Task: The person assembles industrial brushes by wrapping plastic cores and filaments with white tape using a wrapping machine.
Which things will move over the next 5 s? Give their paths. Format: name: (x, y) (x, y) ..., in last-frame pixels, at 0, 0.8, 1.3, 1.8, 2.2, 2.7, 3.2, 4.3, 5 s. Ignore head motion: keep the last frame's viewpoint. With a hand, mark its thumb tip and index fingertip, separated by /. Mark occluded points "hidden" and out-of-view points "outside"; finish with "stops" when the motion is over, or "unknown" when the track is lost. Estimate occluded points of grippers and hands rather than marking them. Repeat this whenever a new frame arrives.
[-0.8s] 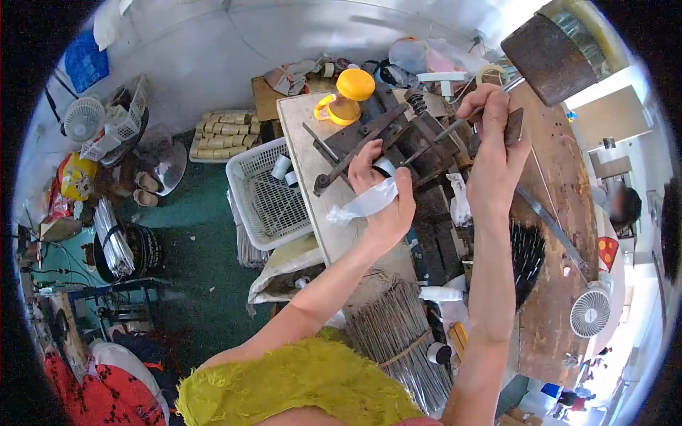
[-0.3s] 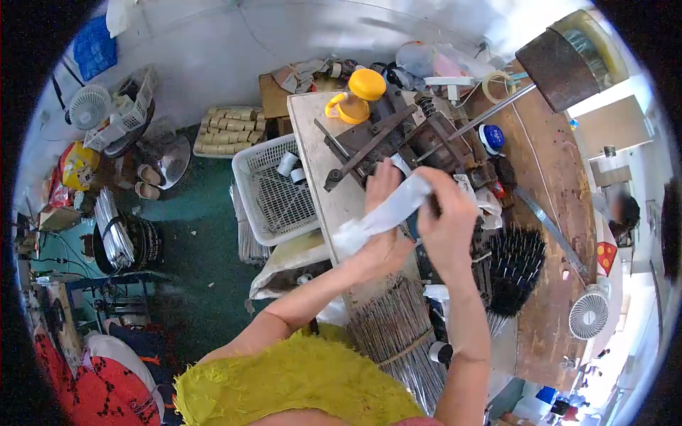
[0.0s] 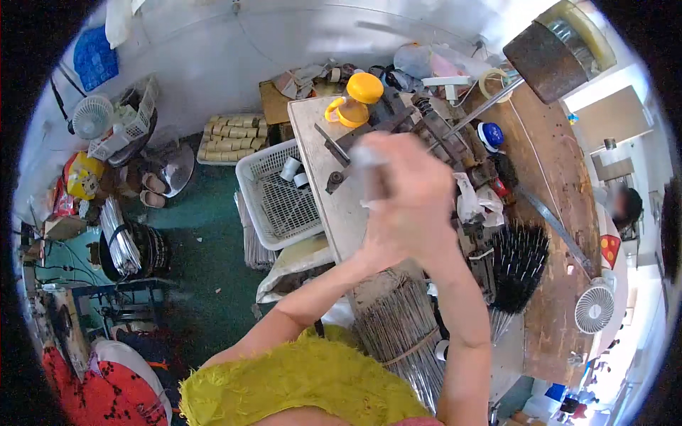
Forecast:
white paper wrapping strip: (369, 170) (341, 290) (356, 277) (297, 291) hidden hidden hidden hidden hidden
small flat metal plate: (378, 183) (372, 314) (409, 305) (464, 357) (462, 381) (455, 375) (455, 369) (456, 364) (435, 366)
black bristle bundle wrapped in white paper: (442, 349) (442, 349) (442, 349) (442, 349) (442, 349) (447, 353) (445, 346) (437, 325) (433, 320)
left hand: (424, 234)/(400, 184) (386, 208)/(404, 175) (357, 311)/(377, 270) (292, 292)/(292, 279) (309, 280)/(312, 280) (299, 262)/(300, 268) (382, 322)/(387, 310) (436, 342)/(450, 311) (433, 334)/(441, 309)
right hand: (373, 176)/(368, 152) (381, 305)/(376, 290) (401, 284)/(387, 294) (448, 345)/(442, 343) (455, 369)/(464, 363) (433, 364)/(462, 348) (427, 360)/(462, 344) (437, 348)/(452, 339) (440, 346)/(452, 339)

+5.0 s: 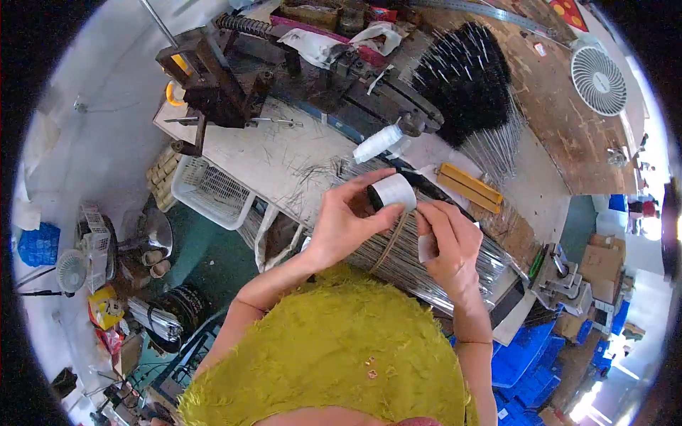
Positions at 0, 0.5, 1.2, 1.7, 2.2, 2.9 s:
small flat metal plate: (427, 247) (462, 227) (430, 247) (434, 240) (417, 254) (437, 166)
black bristle bundle wrapped in white paper: (392, 194) (398, 222) (390, 205) (357, 172) (301, 145) (351, 211)
left hand: (398, 210)/(394, 176) (398, 230)/(408, 202) (396, 221)/(392, 183) (362, 177)/(361, 159) (274, 134)/(314, 136) (346, 240)/(353, 181)
right hand: (422, 219)/(425, 205) (440, 209)/(447, 200) (424, 222)/(424, 216) (395, 236)/(394, 226) (377, 252)/(366, 249) (393, 149)/(375, 132)

